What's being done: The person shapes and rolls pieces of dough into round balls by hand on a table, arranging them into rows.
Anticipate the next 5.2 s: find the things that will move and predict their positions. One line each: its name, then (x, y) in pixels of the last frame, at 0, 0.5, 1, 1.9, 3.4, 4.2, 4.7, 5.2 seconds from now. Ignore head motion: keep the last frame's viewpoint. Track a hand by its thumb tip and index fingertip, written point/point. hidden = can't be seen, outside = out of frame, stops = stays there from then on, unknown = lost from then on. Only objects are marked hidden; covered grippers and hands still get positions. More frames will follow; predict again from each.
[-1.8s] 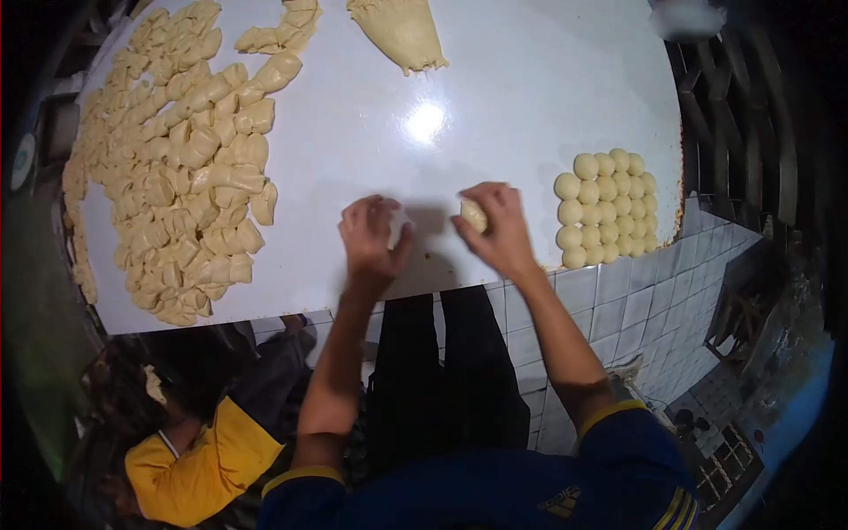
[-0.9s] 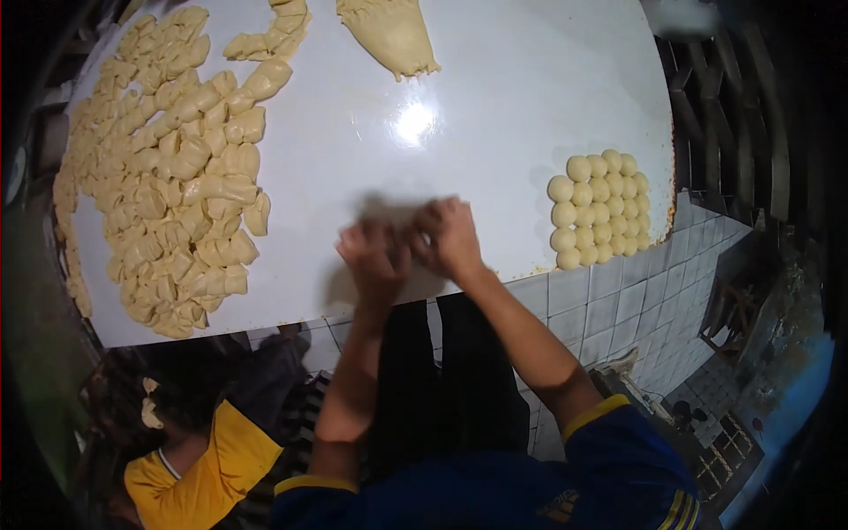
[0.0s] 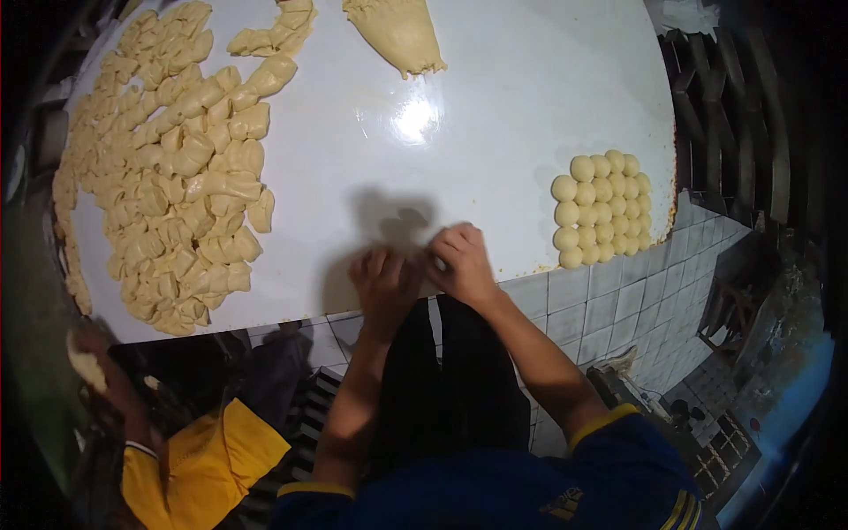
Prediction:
pale dough ball: (445, 262) (482, 254) (478, 214) (446, 215) (485, 226) (489, 237) (468, 208) (443, 227)
pale dough ball: hidden (361, 272) (349, 244) (389, 229) (359, 250) (364, 256) (371, 226) (397, 237)
left hand: (411, 262)/(400, 260) (382, 270)/(373, 264) (360, 234)/(351, 229) (400, 220)/(388, 219) (375, 242)/(367, 241) (380, 245)/(374, 244) (380, 219)/(376, 219) (402, 229)/(398, 221)
right hand: (421, 255)/(433, 257) (460, 249)/(470, 248) (457, 208)/(468, 210) (425, 207)/(435, 206) (462, 218)/(475, 220) (464, 229)/(476, 233) (447, 200)/(460, 207) (420, 220)/(432, 220)

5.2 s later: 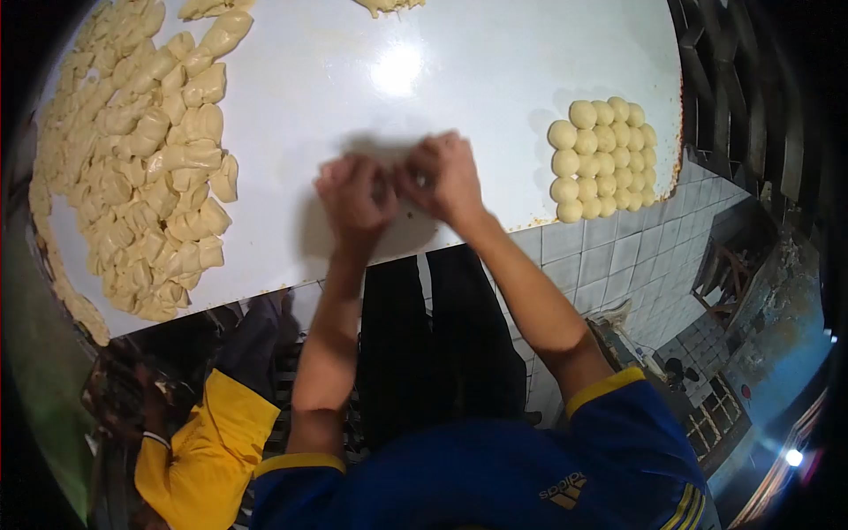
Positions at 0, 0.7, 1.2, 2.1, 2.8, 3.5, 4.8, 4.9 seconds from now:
pale dough ball: (425, 179) (465, 157) (437, 167) (436, 195) (481, 176) (576, 89) stops
pale dough ball: (375, 192) (325, 192) (360, 189) hidden (345, 211) (555, 92) (563, 104) (563, 104)
left hand: (380, 183)/(375, 174) (338, 177)/(329, 177) (372, 178)/(365, 177) (387, 192)/(382, 192) (359, 220)/(347, 190) (570, 104)/(575, 78) (212, 256)/(196, 246) (201, 254)/(181, 239)
right hand: (400, 172)/(413, 171) (442, 143)/(455, 150) (415, 161)/(424, 157) (419, 187)/(427, 185) (475, 200)/(476, 168) (592, 135)/(613, 113) (252, 219)/(224, 203) (224, 207)/(197, 201)

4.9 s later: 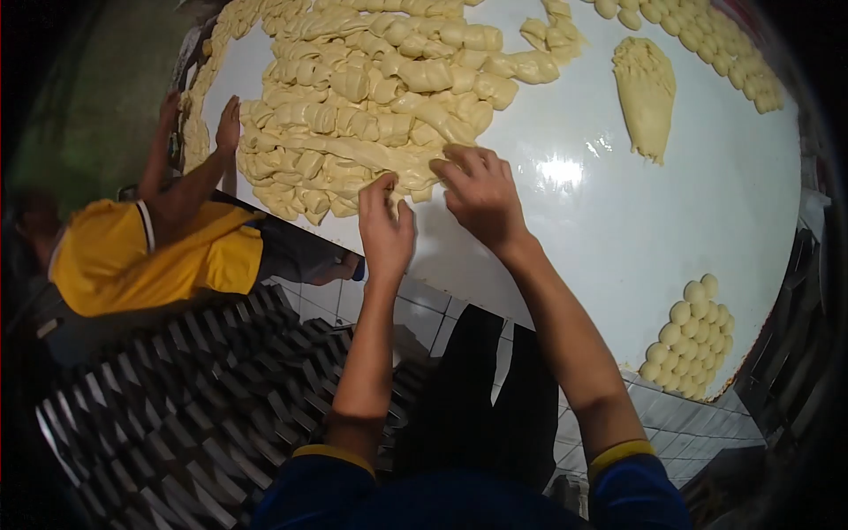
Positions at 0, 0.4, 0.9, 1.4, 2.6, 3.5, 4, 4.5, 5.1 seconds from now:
pale dough piece: (417, 174) (414, 169) (416, 147) (590, 218) (647, 312) (601, 285) (588, 306) (574, 326) (614, 308)
pale dough piece: hidden hidden hidden (382, 164) (535, 255) (548, 258) hidden hidden (509, 263)
left hand: (398, 203)/(392, 176) (387, 175)/(395, 151) (387, 155)/(387, 141) (387, 168)/(398, 146) (527, 237)/(533, 233) (557, 261)/(555, 252) (571, 282)/(568, 270) (540, 308)/(537, 298) (527, 264)/(522, 252)
right hand: (453, 189)/(441, 165) (432, 179)/(427, 164) (402, 154)/(414, 139) (583, 214)/(587, 204) (661, 315)/(658, 298) (594, 273)/(603, 273) (572, 280)/(582, 286) (565, 309)/(575, 314) (608, 290)/(615, 296)

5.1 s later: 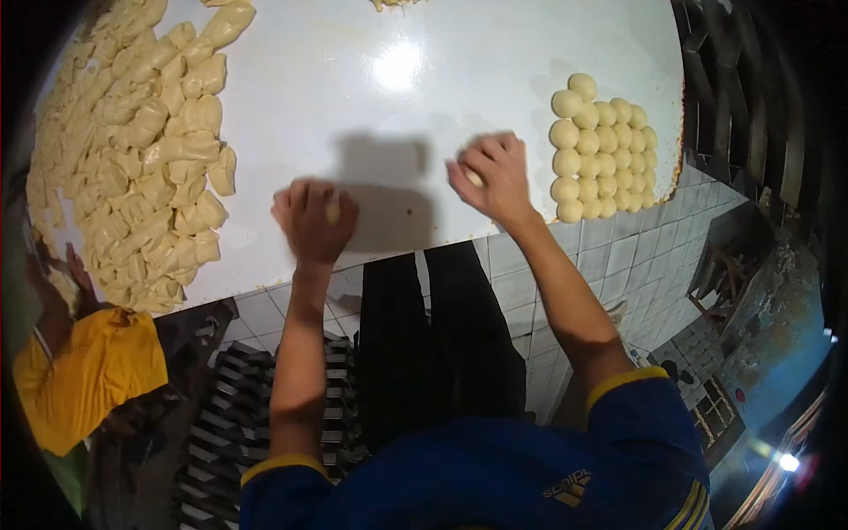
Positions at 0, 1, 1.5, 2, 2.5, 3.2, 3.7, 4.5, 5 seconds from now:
pale dough piece: (476, 176) (418, 199) (437, 226) (474, 205) (466, 164) (468, 219) (474, 182) (477, 195) (457, 167)
pale dough piece: (331, 212) hidden hidden (340, 229) (328, 199) (328, 208) (328, 214) (334, 222) (337, 194)
left hand: (350, 198)/(336, 191) (397, 191)/(387, 185) (390, 224)/(381, 222) (353, 214)/(344, 212) (346, 187)/(335, 186) (361, 227)/(357, 228) (338, 204)/(329, 199) (350, 212)/(342, 212) (340, 185)/(335, 183)
right hand: (452, 165)/(464, 166) (394, 190)/(402, 185) (417, 212)/(427, 215) (448, 194)/(459, 196) (437, 161)/(455, 168) (443, 204)/(456, 211) (452, 167)/(466, 176) (455, 185)/(466, 190) (432, 156)/(447, 159)

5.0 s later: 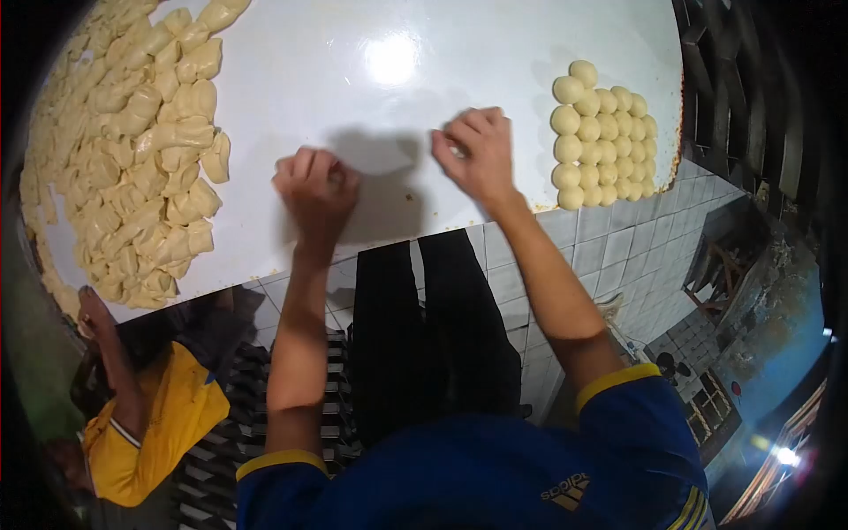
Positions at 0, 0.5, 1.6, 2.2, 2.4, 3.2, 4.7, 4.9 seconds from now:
pale dough piece: (458, 151) (426, 170) (482, 176) (431, 179) (482, 194) (476, 209) (433, 172) (470, 199)
pale dough piece: (334, 179) (363, 177) (323, 206) (377, 185) (336, 220) (343, 230) (383, 178) (359, 222)
left hand: (337, 171)/(333, 168) (372, 163)/(364, 167) (340, 194)/(334, 196) (380, 179)/(375, 176) (343, 206)/(337, 206) (357, 210)/(353, 209) (386, 167)/(380, 165) (369, 200)/(366, 201)
right hand: (433, 140)/(447, 143) (409, 159)/(419, 162) (457, 164)/(471, 171) (410, 170)/(423, 172) (457, 185)/(471, 189) (454, 200)/(466, 203) (412, 164)/(424, 165) (447, 183)/(460, 187)

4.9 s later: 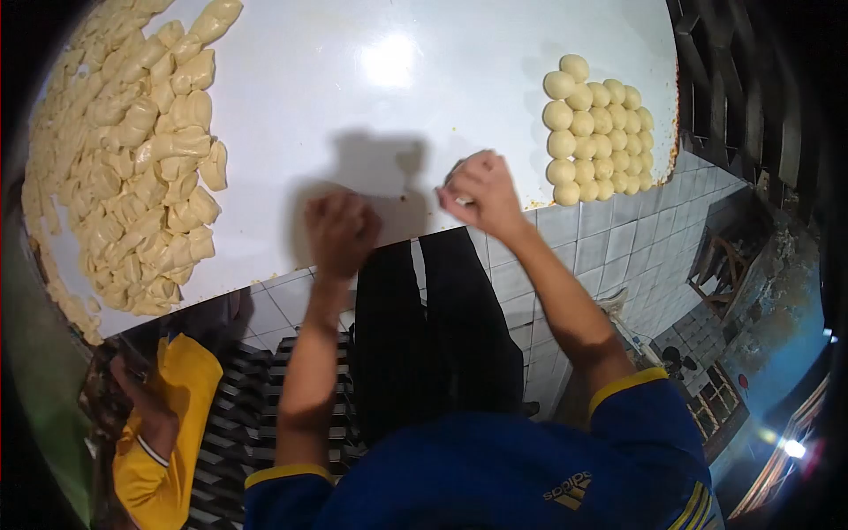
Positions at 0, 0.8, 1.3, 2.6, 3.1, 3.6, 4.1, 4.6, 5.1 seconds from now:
pale dough piece: (465, 197) (454, 200) (474, 181) (556, 112) (600, 72) stops
pale dough piece: (355, 224) (370, 228) (352, 214) (357, 194) (599, 69) (612, 66) stops
left hand: (365, 202)/(361, 203) (377, 206)/(372, 205) (362, 194)/(356, 198) (370, 206)/(364, 173) (615, 83)/(615, 58) (625, 89)/(637, 61) (365, 232)/(355, 202) (214, 270)/(198, 263) (193, 290)/(180, 284)
right hand: (441, 183)/(453, 186) (433, 188)/(447, 189) (448, 173)/(463, 175) (552, 128)/(555, 94) (622, 100)/(643, 76) (651, 117)/(668, 104) (609, 93)/(614, 67) (221, 186)/(207, 156) (173, 252)/(161, 224)

